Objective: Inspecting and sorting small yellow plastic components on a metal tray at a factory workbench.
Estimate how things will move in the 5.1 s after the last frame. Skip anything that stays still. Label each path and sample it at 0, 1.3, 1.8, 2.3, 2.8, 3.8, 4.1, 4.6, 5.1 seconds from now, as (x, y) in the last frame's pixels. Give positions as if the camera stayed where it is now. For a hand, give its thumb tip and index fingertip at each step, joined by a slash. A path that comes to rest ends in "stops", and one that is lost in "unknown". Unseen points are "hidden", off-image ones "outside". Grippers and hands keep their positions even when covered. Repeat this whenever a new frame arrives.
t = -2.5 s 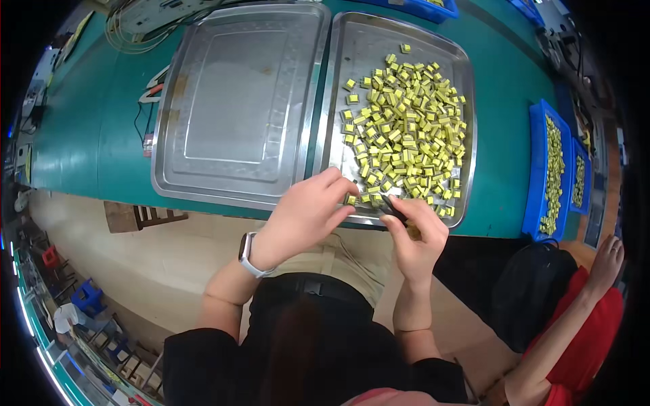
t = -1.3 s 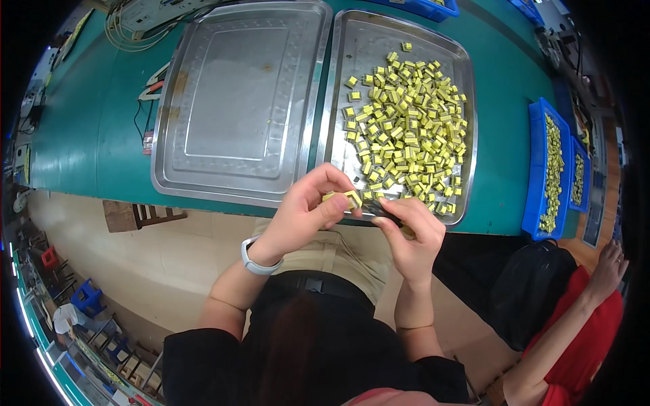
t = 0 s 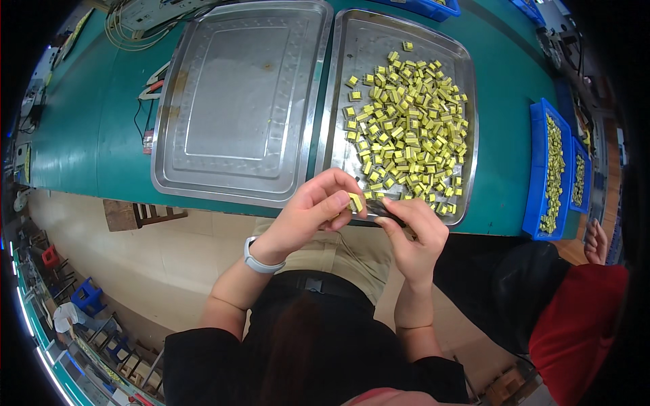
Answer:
black thread snips with yellow grip: (389, 214) (404, 209) (399, 210) (394, 214) (391, 214) (403, 212) (400, 211) (397, 211) (394, 212)
small yellow component: (355, 203) (279, 139) stops
small yellow component: hidden (376, 183) (374, 192) (365, 197) (360, 200) (346, 195) (342, 193) stops
left hand: (346, 192)/(359, 194) (368, 195)/(379, 177) (369, 199)/(379, 181) (354, 185)/(369, 186) (352, 185)/(367, 193) (364, 200)/(363, 185) (366, 203)/(371, 185) stops
right hand: (379, 220)/(386, 202) (392, 213)/(403, 194) (390, 212)/(399, 196) (386, 218)/(395, 201) (383, 219)/(390, 204) (391, 217)/(402, 198) (389, 216)/(399, 197) (388, 216)/(396, 199) (388, 215)/(395, 200)

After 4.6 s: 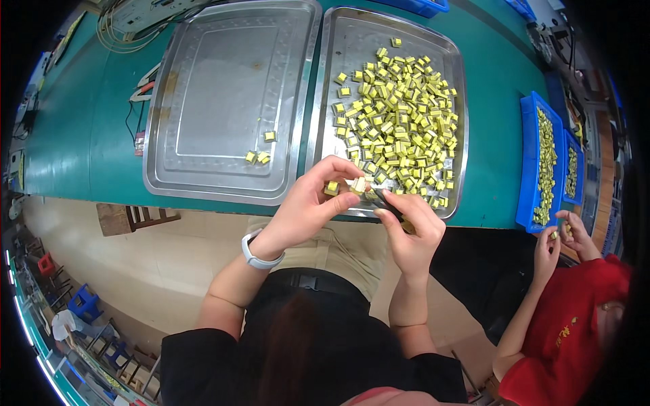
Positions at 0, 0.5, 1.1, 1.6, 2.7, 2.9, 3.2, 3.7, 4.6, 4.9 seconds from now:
black thread snips with yellow grip: (389, 205) (386, 205) (388, 204) (385, 209) (407, 203) (407, 204) (400, 209) stops
left hand: (358, 198)/(359, 176) (356, 201)/(359, 180) (351, 188)/(361, 175) (350, 185)/(362, 187) (364, 203)/(367, 198) (367, 203)/(365, 198) (382, 207)/(368, 195) (371, 200)/(376, 186) (374, 204)/(369, 191) (374, 208)/(372, 185)
right hand: (380, 210)/(387, 193) (380, 209)/(386, 193) (381, 208)/(388, 193) (374, 213)/(383, 195) (394, 211)/(406, 194) (397, 211)/(408, 192) (389, 217)/(399, 197) (379, 214)/(391, 194) unknown

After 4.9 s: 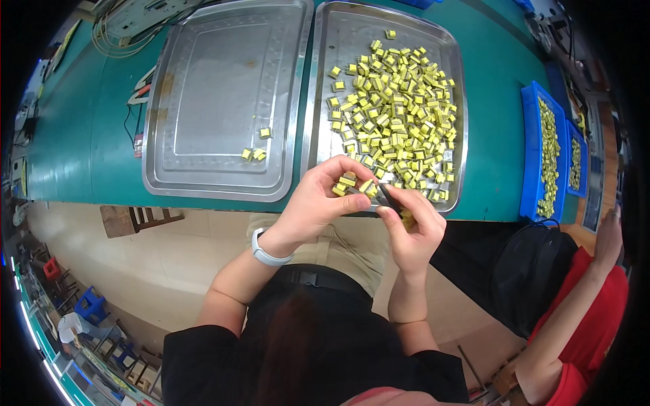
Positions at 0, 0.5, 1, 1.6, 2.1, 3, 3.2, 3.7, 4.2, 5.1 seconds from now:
black thread snips with yellow grip: (392, 201) (388, 201) (387, 201) (391, 201) (388, 203) (406, 198) (405, 197) (388, 203) (386, 200) (383, 207)
small yellow component: (369, 188) (362, 182) (361, 183) (357, 181) (351, 181) hidden hidden hidden hidden hidden
small yellow component: hidden hidden hidden hidden hidden (351, 148) (356, 165) (364, 180) (360, 182) (353, 192)
left hand: (371, 202)/(368, 179) (366, 199)/(359, 174) (362, 199)/(355, 176) (349, 174)/(370, 171) (344, 171)/(362, 178) (344, 170)/(353, 157) (350, 173)/(356, 161) (360, 184)/(375, 172) (358, 186)/(371, 173) (346, 171)/(353, 185)
right hand: (377, 207)/(389, 187) (380, 205)/(388, 190) (381, 204)/(388, 190) (381, 206)/(390, 189) (379, 207)/(386, 190) (394, 207)/(405, 186) (393, 207)/(404, 187) (376, 209)/(385, 188) (380, 204)/(386, 187) (374, 211)/(381, 195)

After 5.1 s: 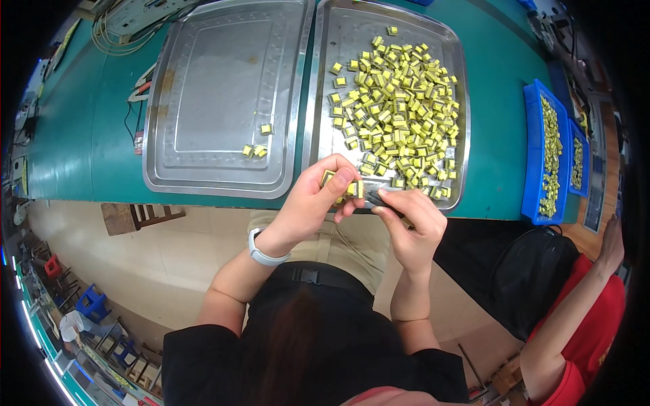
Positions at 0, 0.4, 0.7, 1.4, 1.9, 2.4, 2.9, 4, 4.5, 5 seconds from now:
black thread snips with yellow grip: (385, 204) (384, 205) (384, 205) (397, 202) (401, 203) (400, 202) (391, 205) (394, 201) (385, 205) (385, 205)
small yellow component: hidden hidden hidden hidden (366, 173) (368, 181) (366, 184) (358, 181) (355, 192) (353, 192)
left hand: (349, 168)/(355, 182) (350, 168)/(357, 185) (348, 168)/(357, 187) (343, 159)/(355, 171) (366, 183)/(367, 169) (366, 189)/(366, 173) (360, 190)/(368, 170) (347, 170)/(358, 173) (348, 167)/(360, 182) (347, 168)/(359, 184)
right hand: (376, 208)/(384, 192) (375, 210)/(383, 194) (374, 211)/(382, 195) (386, 207)/(395, 190) (387, 207)/(398, 190) (387, 206)/(398, 188) (377, 210)/(388, 190) (384, 204)/(392, 188) (375, 209)/(384, 193) (376, 210)/(383, 194)

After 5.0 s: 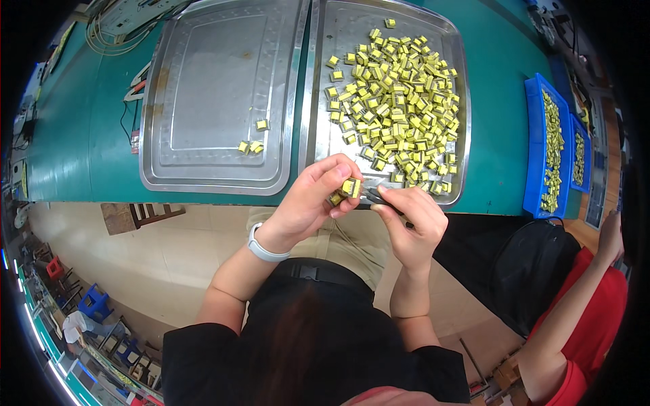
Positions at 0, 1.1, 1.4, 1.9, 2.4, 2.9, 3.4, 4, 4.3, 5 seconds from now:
black thread snips with yellow grip: (384, 201) (458, 174) (457, 175) (459, 172) (426, 190) (397, 208) stops
small yellow component: (335, 116) (335, 116) (337, 110) (349, 140) (365, 179) (368, 190) (366, 187) (360, 183) (354, 192) (320, 172)
left hand: (344, 163)/(357, 180) (310, 146)/(315, 121) (330, 143)/(346, 116) (344, 162)/(351, 151) (359, 184)/(372, 164) (360, 198)/(381, 179) (360, 197)/(376, 176) (352, 179)/(371, 173) (345, 170)/(365, 179) (329, 150)/(342, 162)
right hand: (375, 206)/(382, 189) (463, 172)/(463, 158) (464, 173)/(462, 156) (468, 171)/(465, 153) (420, 195)/(428, 177) (384, 208)/(396, 192) (383, 206)/(394, 194) (385, 207)/(397, 192) (377, 211)/(391, 192) (379, 210)/(391, 191)

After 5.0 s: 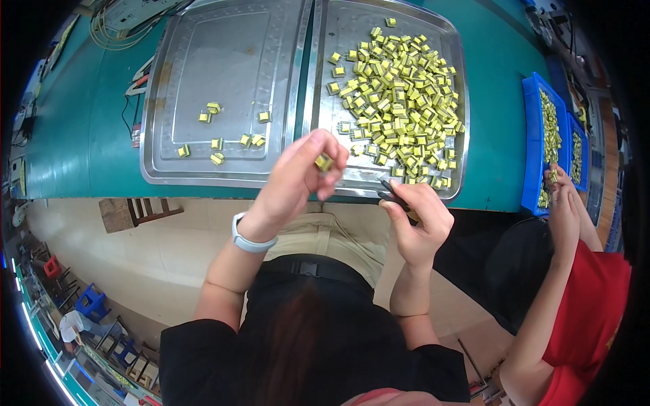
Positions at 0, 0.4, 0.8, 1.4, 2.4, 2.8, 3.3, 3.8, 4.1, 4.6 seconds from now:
small yellow component: (323, 162) (331, 157) (339, 152) (348, 170) hidden hidden hidden hidden hidden hidden
small yellow component: (344, 128) (347, 130) (358, 151) (370, 174) (363, 172) (365, 179) (319, 145) (340, 155) (347, 163) (342, 163)
small yellow component: (356, 150) (356, 150) (356, 150) (356, 150) (356, 150) (356, 150) (356, 150) (361, 147) (368, 164) (366, 169)
left hand: (332, 142)/(344, 154) (346, 139)/(351, 121) (359, 158)/(364, 145) (368, 187)/(367, 160) (354, 159)/(372, 163) (357, 160)/(370, 173) (338, 136)/(341, 152) (362, 157)/(353, 149) (367, 171)/(369, 157) (369, 181)/(363, 159)

